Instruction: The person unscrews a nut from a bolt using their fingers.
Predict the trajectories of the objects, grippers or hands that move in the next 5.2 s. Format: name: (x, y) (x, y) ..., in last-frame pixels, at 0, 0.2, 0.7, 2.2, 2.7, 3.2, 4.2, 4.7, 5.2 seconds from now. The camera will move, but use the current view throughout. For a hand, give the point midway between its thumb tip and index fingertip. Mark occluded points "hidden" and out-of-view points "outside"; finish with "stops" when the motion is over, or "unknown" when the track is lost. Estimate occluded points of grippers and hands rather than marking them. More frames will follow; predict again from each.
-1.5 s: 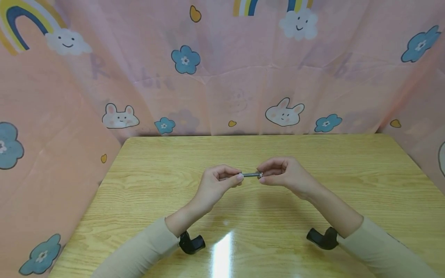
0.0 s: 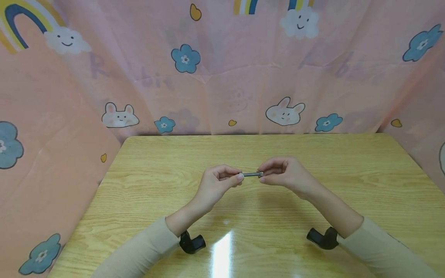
silver metal bolt: (250, 175) (250, 175) (250, 174) (250, 174) (249, 174) (248, 174) (246, 176) (245, 179) (245, 183)
silver hex nut: (261, 174) (261, 174) (261, 174) (263, 174) (263, 175) (264, 175) (267, 176) (267, 179) (267, 182)
right hand: (265, 175) (264, 172) (265, 173) (265, 173) (267, 175) (269, 176) (271, 178) (271, 179) (272, 183)

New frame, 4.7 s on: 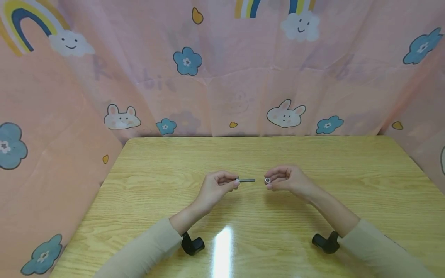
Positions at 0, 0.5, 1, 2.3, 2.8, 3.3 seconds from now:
silver metal bolt: (245, 181) (246, 184) (245, 186) (244, 192) stops
silver hex nut: (268, 181) (268, 184) (268, 187) (268, 193) stops
left hand: (245, 180) (246, 184) (247, 185) (246, 191) stops
right hand: (272, 181) (273, 185) (273, 188) (272, 194) stops

